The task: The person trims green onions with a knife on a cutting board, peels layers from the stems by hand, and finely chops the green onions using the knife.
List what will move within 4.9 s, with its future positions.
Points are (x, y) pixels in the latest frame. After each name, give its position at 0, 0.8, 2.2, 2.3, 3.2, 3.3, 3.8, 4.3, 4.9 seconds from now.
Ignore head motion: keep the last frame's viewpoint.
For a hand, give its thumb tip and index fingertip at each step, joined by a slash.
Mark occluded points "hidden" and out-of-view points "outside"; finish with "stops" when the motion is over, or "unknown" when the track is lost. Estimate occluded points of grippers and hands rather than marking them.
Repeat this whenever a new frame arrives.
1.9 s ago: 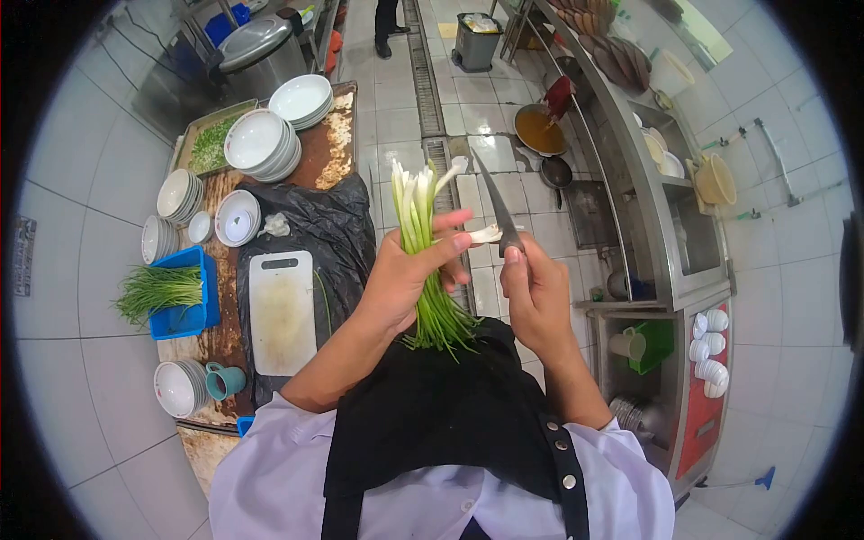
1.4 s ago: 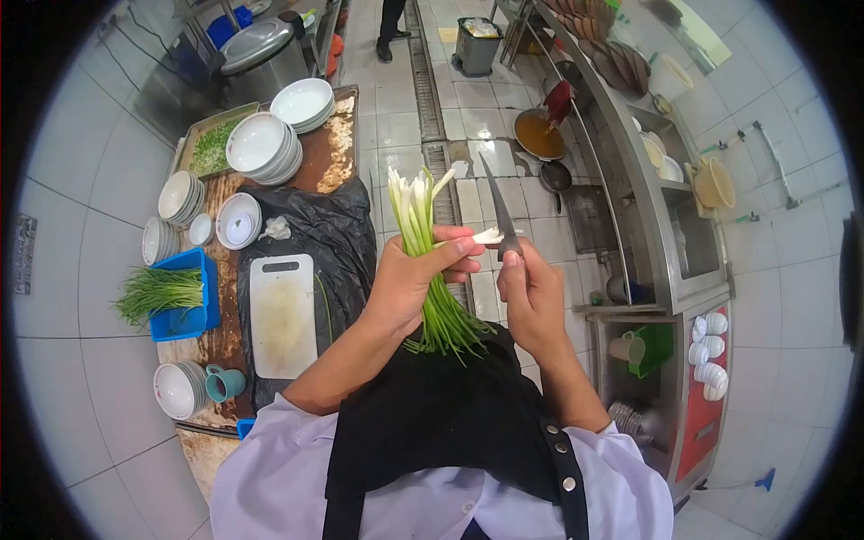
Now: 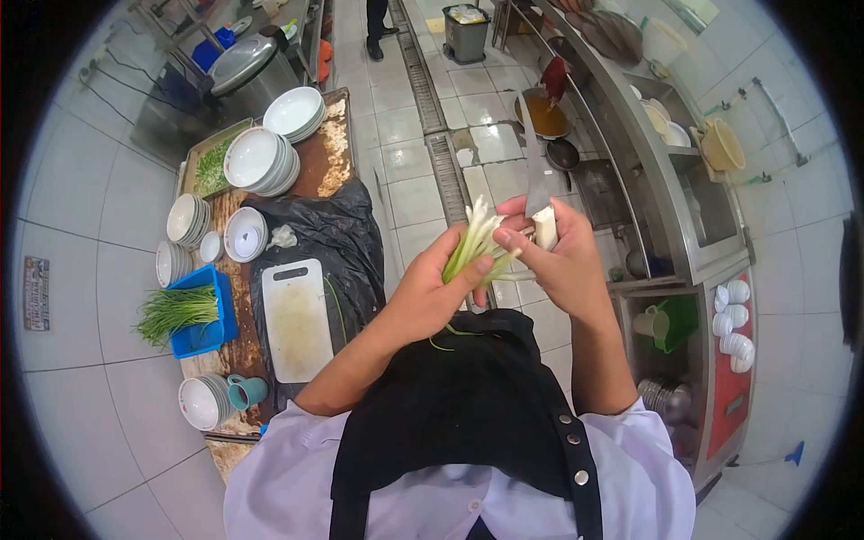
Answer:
bunch of green onions: (466, 254) (450, 268) (455, 281) (455, 282) (457, 280) (456, 278) (455, 280) (453, 279) (457, 271)
kitchen knife with white handle: (539, 197) (541, 234) (507, 275) (506, 275) (530, 245) (532, 238) (515, 249) (503, 251) (558, 223)
left hand: (491, 259)/(493, 238) (474, 256)/(478, 262) (475, 280)/(470, 285) (479, 280)/(470, 287) (480, 264)/(492, 284) (480, 263)/(493, 280) (483, 265)/(492, 278) (482, 265)/(490, 280) (446, 244)/(475, 249)
right hand: (502, 235)/(502, 211) (547, 234)/(504, 211) (522, 285)/(491, 254) (523, 282)/(492, 255) (547, 246)/(516, 263) (544, 239)/(520, 262) (521, 254)/(512, 268) (507, 263)/(509, 274) (570, 220)/(536, 238)

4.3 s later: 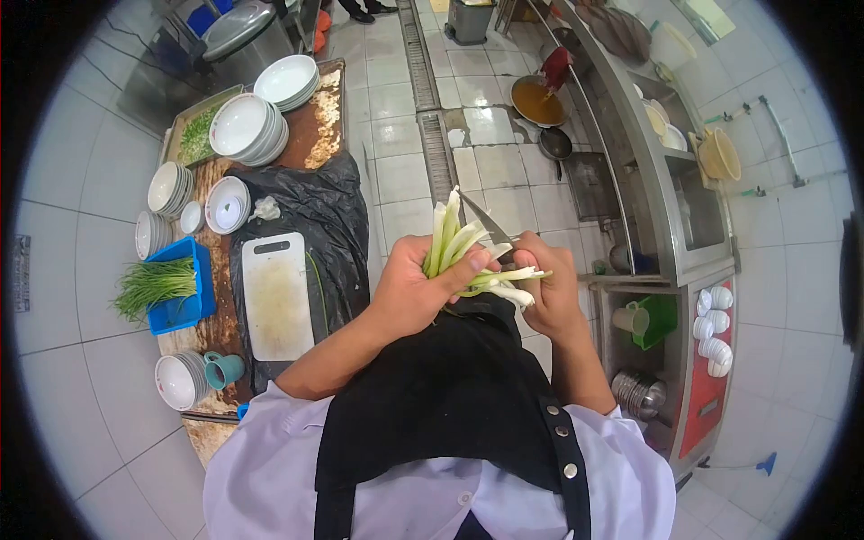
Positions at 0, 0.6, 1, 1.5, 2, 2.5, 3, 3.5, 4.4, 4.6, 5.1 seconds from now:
bunch of green onions: (450, 265) (454, 257) (474, 267) (477, 269) (473, 270) (482, 290) (484, 305) (483, 310) (478, 333) (462, 330) (471, 323)
kitchen knife with white handle: (504, 239) (563, 215) (532, 199) (526, 192) (507, 197) (524, 234) (523, 245) (512, 256) (519, 249) (522, 249) (518, 266)
left hand: (483, 253)/(488, 268) (445, 228)/(474, 234) (466, 235)/(486, 261) (480, 244)/(482, 278) (467, 238)/(478, 279) (480, 254)/(478, 308) (489, 268)/(483, 317) (490, 272)/(478, 320) (480, 284)/(475, 329) (474, 272)/(484, 332) (486, 275)/(480, 344)
right hand: (507, 252)/(507, 263) (577, 214)/(538, 228) (510, 227)/(497, 209) (505, 217)/(489, 207) (514, 209)/(487, 224) (538, 223)/(497, 253) (538, 235)/(494, 259) (529, 240)/(496, 265) (535, 233)/(489, 265) (533, 236)/(492, 266) (533, 250)/(486, 281)

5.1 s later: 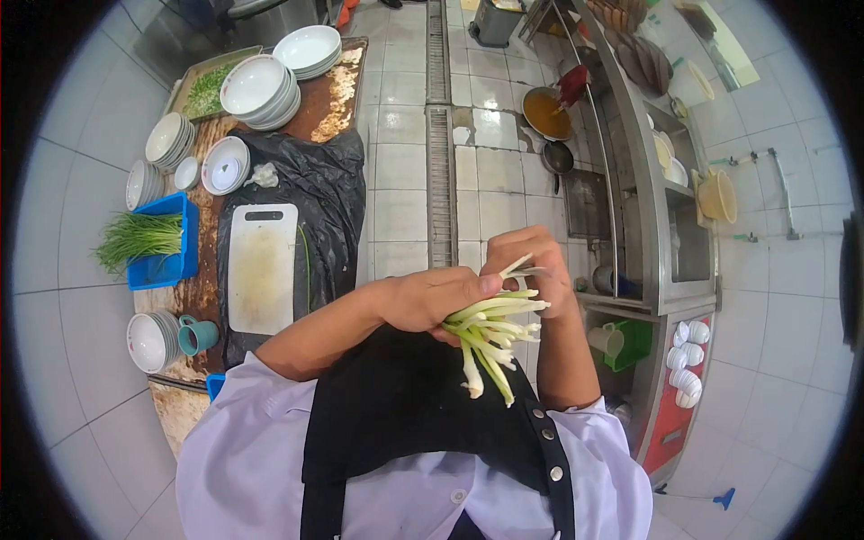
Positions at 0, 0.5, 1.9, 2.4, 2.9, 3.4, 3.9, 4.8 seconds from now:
bunch of green onions: (473, 321) (439, 256) (253, 307) (254, 307) (250, 313) (252, 309) (241, 297) (244, 304)
kitchen knife with white handle: (529, 271) (541, 179) (283, 208) (271, 206) (278, 208) (273, 216) (266, 206) (259, 225)
left hand: (497, 276)/(476, 343) (459, 299)/(455, 283) (269, 243)/(244, 239) (254, 268)/(227, 275) (269, 293)/(227, 297) (259, 250)/(242, 236) (258, 242)/(243, 230) (257, 240)/(246, 236)
right hand: (551, 258)/(491, 282) (583, 170)/(511, 181) (300, 211)/(282, 205) (286, 207)/(267, 204) (293, 210)/(275, 205) (288, 217)/(270, 210) (288, 213)/(269, 203) (284, 227)/(259, 217)

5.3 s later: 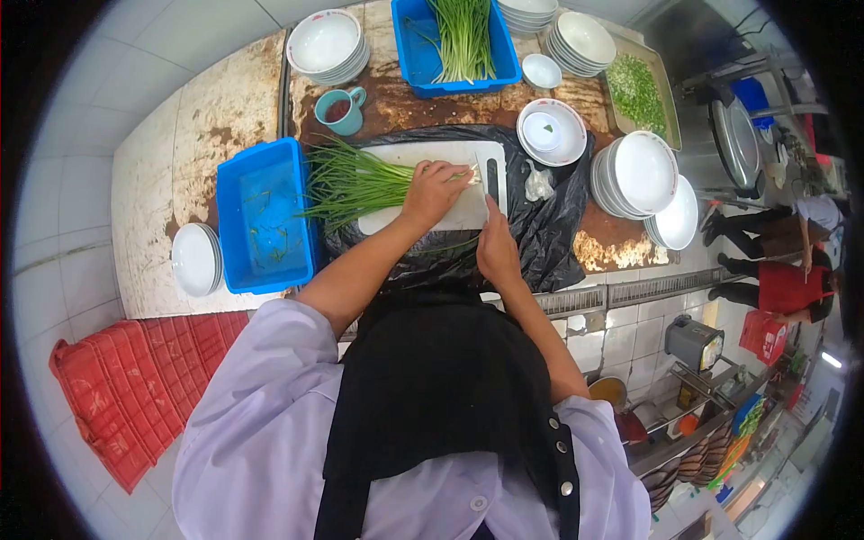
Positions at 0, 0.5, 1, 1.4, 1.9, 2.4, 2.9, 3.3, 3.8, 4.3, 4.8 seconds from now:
kitchen knife with white handle: (485, 196) (479, 200) (482, 229) (477, 203) (476, 221) (476, 206) (476, 233) (476, 211) (471, 200) (473, 214) (469, 205)
right hand: (489, 225)/(495, 196) (481, 236)/(488, 201) (482, 267)/(492, 233) (474, 239)/(484, 206) (471, 255)/(484, 223) (471, 238)/(483, 208) (470, 271)/(483, 241) (472, 241)/(484, 212) (465, 233)/(479, 203) (470, 250)/(481, 219) (464, 238)/(477, 208)

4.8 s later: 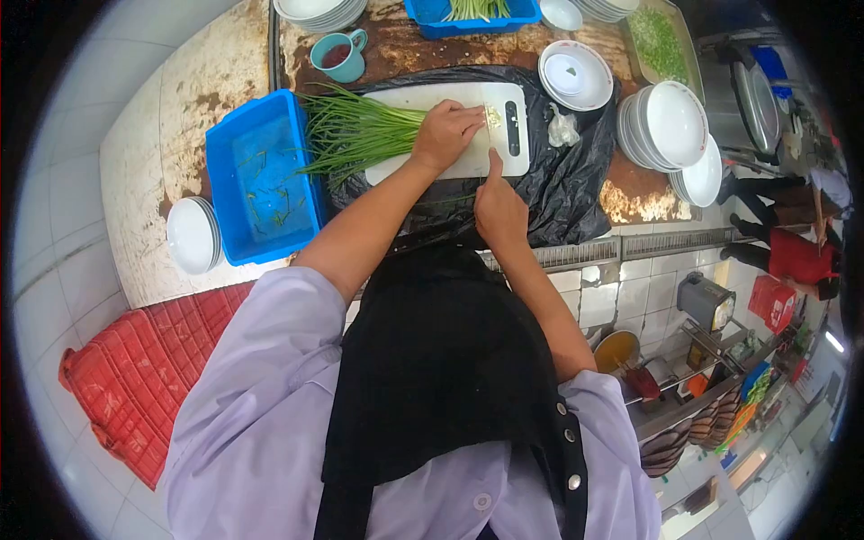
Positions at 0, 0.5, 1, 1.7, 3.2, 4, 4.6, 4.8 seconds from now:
kitchen knife with white handle: (490, 150) (490, 159) (492, 156) (494, 186) (487, 154) (491, 159) (495, 190) (494, 166)
right hand: (485, 186)/(499, 154) (483, 197)/(497, 165) (487, 191)/(500, 158) (491, 224)/(503, 192) (481, 190)/(495, 157) (486, 193)/(498, 162) (494, 231)/(504, 198) (490, 204)/(503, 171)

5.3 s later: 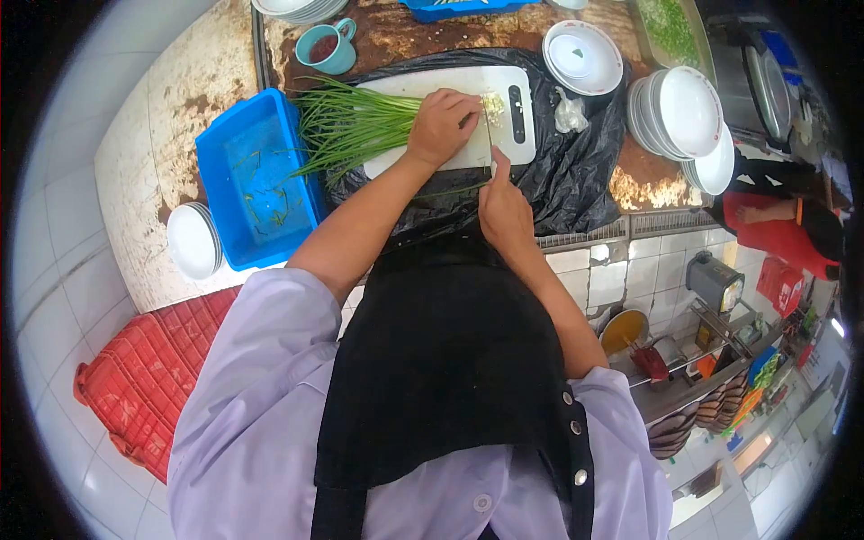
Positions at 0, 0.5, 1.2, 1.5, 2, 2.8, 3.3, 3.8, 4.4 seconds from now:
kitchen knife with white handle: (491, 148) (492, 167) (486, 144) (496, 184) (488, 154) (486, 152) (482, 138) (485, 152) (488, 174)
right hand: (488, 185)/(500, 152) (489, 204)/(500, 172) (481, 176)/(494, 145) (493, 227)/(503, 193) (482, 187)/(496, 154) (482, 186)/(494, 152) (477, 174)/(489, 138) (483, 186)/(495, 152) (486, 217)/(497, 183)

